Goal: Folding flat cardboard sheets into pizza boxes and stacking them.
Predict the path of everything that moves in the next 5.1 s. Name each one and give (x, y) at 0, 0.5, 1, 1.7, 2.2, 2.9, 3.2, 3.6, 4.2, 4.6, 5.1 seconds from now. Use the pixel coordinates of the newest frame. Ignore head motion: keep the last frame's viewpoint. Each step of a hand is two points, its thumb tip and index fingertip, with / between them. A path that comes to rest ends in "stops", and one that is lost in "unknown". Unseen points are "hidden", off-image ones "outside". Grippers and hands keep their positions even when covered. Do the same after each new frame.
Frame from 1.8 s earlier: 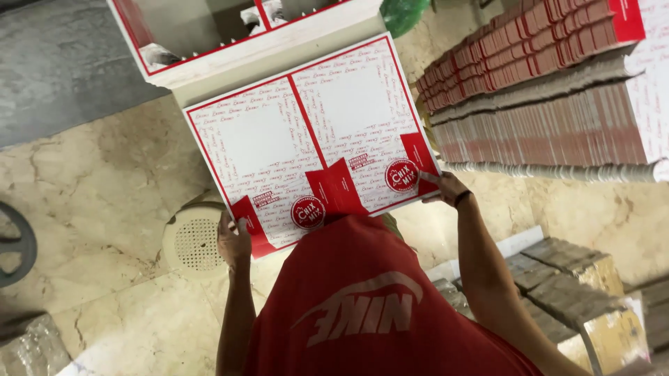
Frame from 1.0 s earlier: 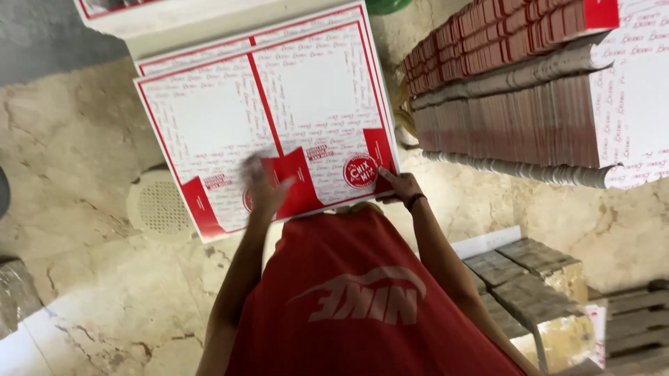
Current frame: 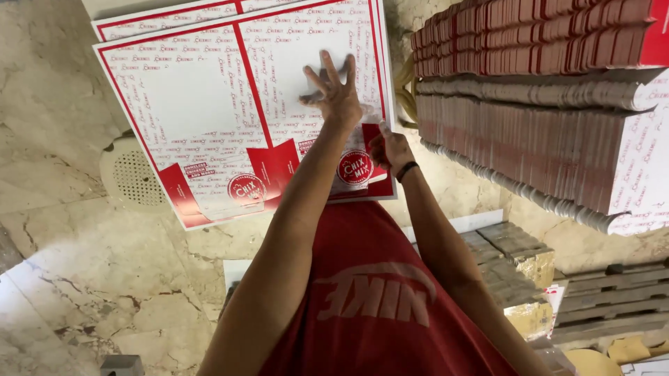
red and white printed die-cut cardboard sheet: (257, 110) (261, 102) (261, 117) (246, 135) (259, 130) (257, 141) (258, 128) (253, 134) (266, 150) (253, 137) (261, 134)
left hand: (345, 110)/(351, 55) (354, 112)/(352, 56) (322, 119)/(347, 78) (284, 153)/(299, 109) (238, 189)/(254, 150) (233, 185)/(255, 147) (251, 175)/(269, 140) (247, 164)/(294, 154) (210, 198)/(218, 154) (201, 187)/(202, 156) (168, 181)/(180, 182)
right hand: (384, 123)/(372, 146) (388, 111)/(371, 144) (385, 192)/(379, 190) (271, 194)/(267, 209) (261, 210)/(270, 215) (250, 213)/(262, 229) (282, 201)/(280, 199) (266, 195)/(266, 187) (206, 226)/(204, 235) (204, 232)/(198, 247) (205, 220)/(216, 229)

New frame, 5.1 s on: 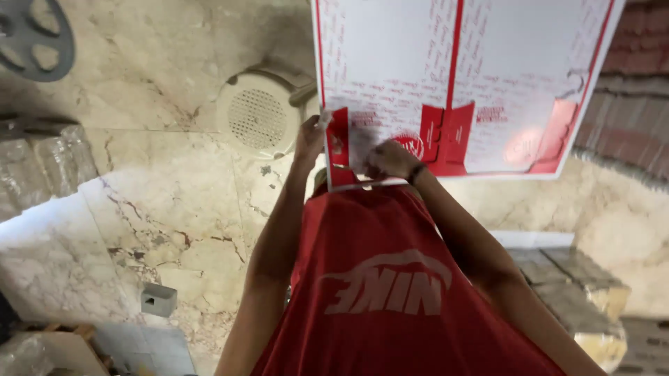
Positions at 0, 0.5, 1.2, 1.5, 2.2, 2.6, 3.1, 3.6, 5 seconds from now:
red and white printed die-cut cardboard sheet: (453, 81) (460, 59) (441, 61) (437, 65) (445, 72) (453, 65) stops
left hand: (330, 115)/(332, 120) (333, 114)/(336, 111) (320, 100)/(330, 103) (335, 118)/(336, 117) (395, 87)/(374, 52) (412, 85)/(413, 27) (413, 80)/(415, 29) (466, 85)/(443, 88) (473, 70)/(462, 82)
right hand: (363, 163)/(366, 175) (349, 111)/(350, 121) (322, 98)/(338, 104) (401, 104)/(413, 101) (430, 146)/(444, 141) (454, 137)/(455, 148) (451, 139)/(462, 144) (482, 94)/(482, 115) (473, 88)/(478, 95)

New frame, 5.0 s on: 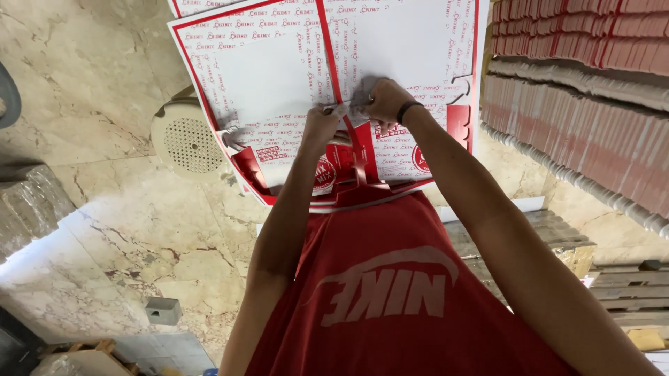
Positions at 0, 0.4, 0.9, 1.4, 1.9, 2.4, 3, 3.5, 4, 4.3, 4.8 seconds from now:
red and white printed die-cut cardboard sheet: (337, 96) (338, 90) (336, 83) (342, 88) (335, 84) (338, 85) (340, 92) (337, 109) (339, 87) (333, 104) (318, 159)
left hand: (350, 103)/(348, 113) (361, 113)/(357, 111) (365, 114)/(360, 118) (356, 115)/(351, 122) (364, 108)/(361, 111) (356, 98)/(356, 104) (353, 113)/(343, 108) (341, 202)/(340, 172) (276, 105)/(265, 73) (236, 57)/(214, 18) (225, 210)/(225, 189)
right hand: (363, 114)/(372, 118) (364, 111)/(371, 116) (347, 107)/(364, 103) (353, 105)/(369, 111) (350, 102)/(365, 107) (369, 107)/(373, 114) (371, 108)/(379, 116) (404, 161)/(406, 154) (329, 184)/(324, 184) (316, 195)/(316, 188) (367, 207)/(371, 199)

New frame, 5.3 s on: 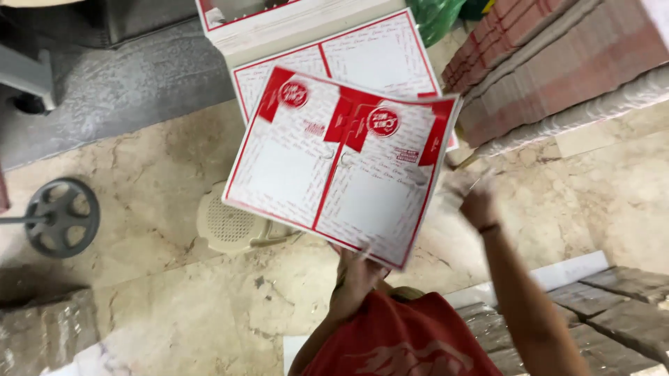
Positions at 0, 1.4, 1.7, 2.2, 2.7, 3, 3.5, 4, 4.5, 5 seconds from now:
red and white printed die-cut cardboard sheet: (337, 162) (341, 113) (343, 106) (348, 107) (345, 105) (342, 106) (340, 107) (345, 100) (337, 112) (336, 116)
left hand: (368, 242)/(367, 235) (380, 142)/(369, 118) (438, 133)/(413, 104) (433, 132)/(416, 102) (423, 142)/(431, 120) (422, 139)/(430, 113) (424, 154)/(422, 114) (416, 148)/(417, 102) (368, 150)/(392, 124) (356, 151)/(382, 124)
right hand: (468, 187)/(472, 195) (445, 159)/(442, 159) (450, 156)/(448, 159) (446, 148)/(447, 153) (438, 124)/(439, 122) (448, 138)/(450, 156) (442, 148)/(442, 161) (437, 145)/(444, 162) (427, 151)/(414, 165) (363, 165)/(359, 186)

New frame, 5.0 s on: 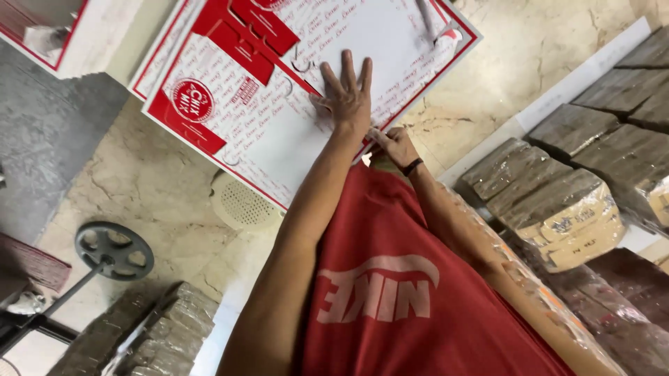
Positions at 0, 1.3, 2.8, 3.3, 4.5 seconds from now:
red and white printed die-cut cardboard sheet: (305, 78) (291, 77) (296, 89) (295, 85) (296, 78)
red and white flat pizza box blank: hidden (329, 21) (373, 16) outside outside
left hand: (351, 110)/(367, 56) (359, 91)/(385, 46) (421, 123)/(419, 109) (415, 114)/(409, 102) unknown
right hand: (369, 126)/(376, 151) (367, 116)/(363, 120) (432, 46)/(427, 53) outside outside

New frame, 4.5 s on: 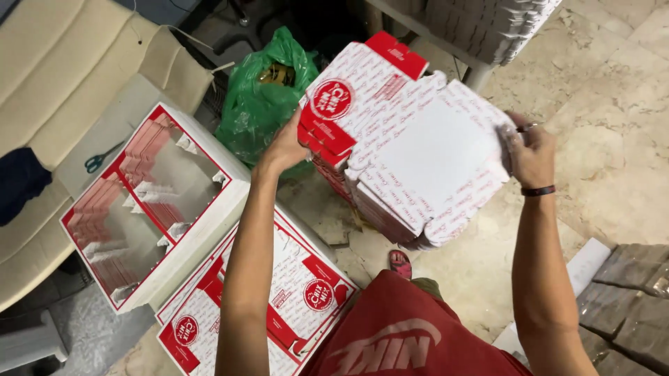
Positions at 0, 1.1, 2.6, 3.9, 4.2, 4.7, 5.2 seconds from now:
red and white printed die-cut cardboard sheet: (256, 311) (256, 311) (266, 320) (261, 340) (263, 345) (262, 348) (260, 342)
left hand: (315, 150)/(304, 106) (284, 146)/(274, 112) (273, 370)/(250, 336) outside outside outside outside/(244, 371)
right hand: (512, 121)/(508, 113) (530, 132)/(516, 115) (284, 365)/(292, 368) outside outside outside outside

